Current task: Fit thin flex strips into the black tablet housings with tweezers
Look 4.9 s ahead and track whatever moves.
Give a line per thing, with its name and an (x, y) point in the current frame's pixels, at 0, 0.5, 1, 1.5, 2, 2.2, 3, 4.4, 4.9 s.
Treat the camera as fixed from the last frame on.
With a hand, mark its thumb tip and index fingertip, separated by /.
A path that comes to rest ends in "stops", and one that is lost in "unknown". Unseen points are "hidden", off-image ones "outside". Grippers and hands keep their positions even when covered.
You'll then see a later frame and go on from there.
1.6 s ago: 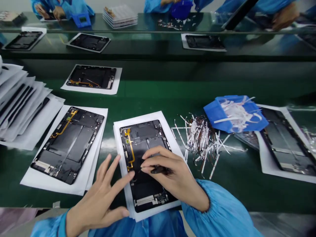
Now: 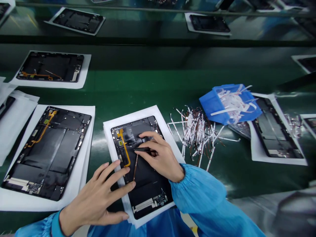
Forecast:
black tweezers: (145, 151) (143, 150) (142, 149) (142, 148) (142, 143) (142, 143) (149, 141) (140, 139) outside
thin copper flex strip: (135, 167) (134, 166) (135, 166) (134, 165) (135, 162) (134, 162) (136, 159) (136, 172) (136, 172)
long dark flex strip: hidden hidden hidden hidden hidden hidden hidden (159, 179) outside
left hand: (125, 209)/(135, 183) (127, 199)/(134, 184) (127, 193)/(135, 184) (127, 170)/(134, 154) (128, 166)/(135, 153) (127, 167)/(135, 154) (130, 157)/(124, 131) (125, 197)/(123, 183) outside
right hand: (138, 149)/(137, 150) (137, 148)/(136, 149) (137, 147)/(136, 148) (136, 147)/(134, 147) (137, 141)/(135, 142) (138, 141)/(135, 142) (146, 138)/(144, 138) (141, 143)/(141, 140) outside

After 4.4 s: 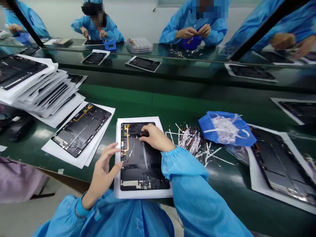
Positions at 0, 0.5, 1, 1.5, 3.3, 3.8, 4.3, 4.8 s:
black tweezers: (141, 134) outside outside outside (256, 128) (161, 161) stops
long dark flex strip: (145, 157) (156, 200) (154, 219) (155, 205) hidden (147, 157) stops
left hand: (120, 159)/(121, 152) (153, 211)/(161, 203) (155, 233)/(151, 230) (151, 223)/(160, 226) unknown
right hand: (141, 138)/(142, 134) (164, 229)/outside outside (162, 232)/(153, 217) (249, 119)/(245, 121) (159, 156)/(156, 149) (161, 155)/(157, 150) (161, 154)/(157, 149)

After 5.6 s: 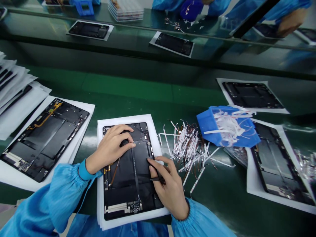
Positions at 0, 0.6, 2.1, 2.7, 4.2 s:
black tweezers: (154, 178) (160, 189) hidden (157, 152) (177, 146)
left hand: (134, 143)/(131, 144) (133, 144)/(132, 143) (134, 224)/(144, 191) (121, 139)/(122, 129) unknown
right hand: (153, 167)/(147, 160) (157, 177)/(148, 165) (146, 158)/(130, 147) (159, 150)/(150, 138) (179, 136)/(174, 128)

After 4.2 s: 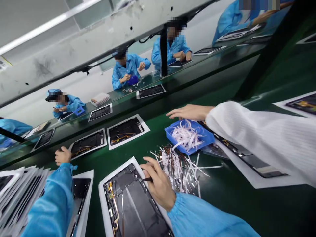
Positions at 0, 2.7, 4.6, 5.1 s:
black tweezers: (148, 180) hidden (198, 134) (159, 228)
long dark flex strip: (135, 209) outside outside (136, 223)
white backing strip: hidden outside (194, 142) (194, 142)
right hand: (146, 171)/(138, 168) outside (189, 131)/(190, 130) (160, 219)/(148, 209)

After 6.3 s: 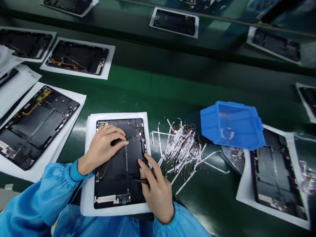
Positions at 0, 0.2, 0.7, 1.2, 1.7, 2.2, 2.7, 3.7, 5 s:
black tweezers: (141, 180) (140, 180) (139, 210) (140, 178) (141, 153) (160, 154) (161, 149) outside hidden
black tablet housing: (121, 163) (121, 163) (121, 163) (121, 163) (121, 161) (115, 163) (120, 164) (121, 165) (103, 46)
white foam sheet: (120, 164) (120, 164) (120, 164) (120, 164) (119, 164) (115, 165) (120, 165) (123, 166) (102, 53)
left hand: (127, 140)/(125, 141) (127, 141)/(126, 140) (127, 141)/(131, 128) (115, 134)/(120, 118) (113, 119)/(114, 115) (99, 113)/(97, 113) (104, 110)/(101, 112) (123, 112)/(117, 111) (104, 22)/(98, 1)
right hand: (148, 172)/(138, 160) (148, 173)/(138, 160) (152, 194)/(131, 175) (138, 161)/(122, 146) (140, 150)/(130, 139) (156, 145)/(149, 134) (153, 141)/(148, 128) (98, 227)/(94, 214) (181, 200)/(168, 184)

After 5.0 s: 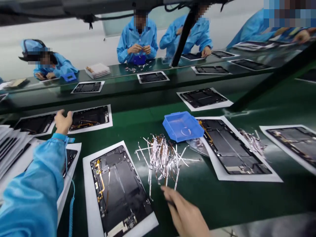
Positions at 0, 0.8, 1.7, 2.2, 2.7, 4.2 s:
black tweezers: hidden (165, 159) (117, 166) (123, 200) outside (193, 132)
black tablet housing: (90, 117) (55, 139) stops
white foam sheet: (90, 118) (56, 140) stops
long dark flex strip: (121, 186) (121, 186) (121, 186) (118, 233) (123, 231) (109, 210)
left hand: (89, 109)/(85, 103) (106, 223)/(108, 205) (107, 218)/(104, 196) outside outside (99, 214)/(108, 212)
right hand: (174, 201)/(159, 190) (161, 160)/(164, 164) (117, 172)/(113, 166) (119, 233)/outside outside (183, 128)/(183, 130)

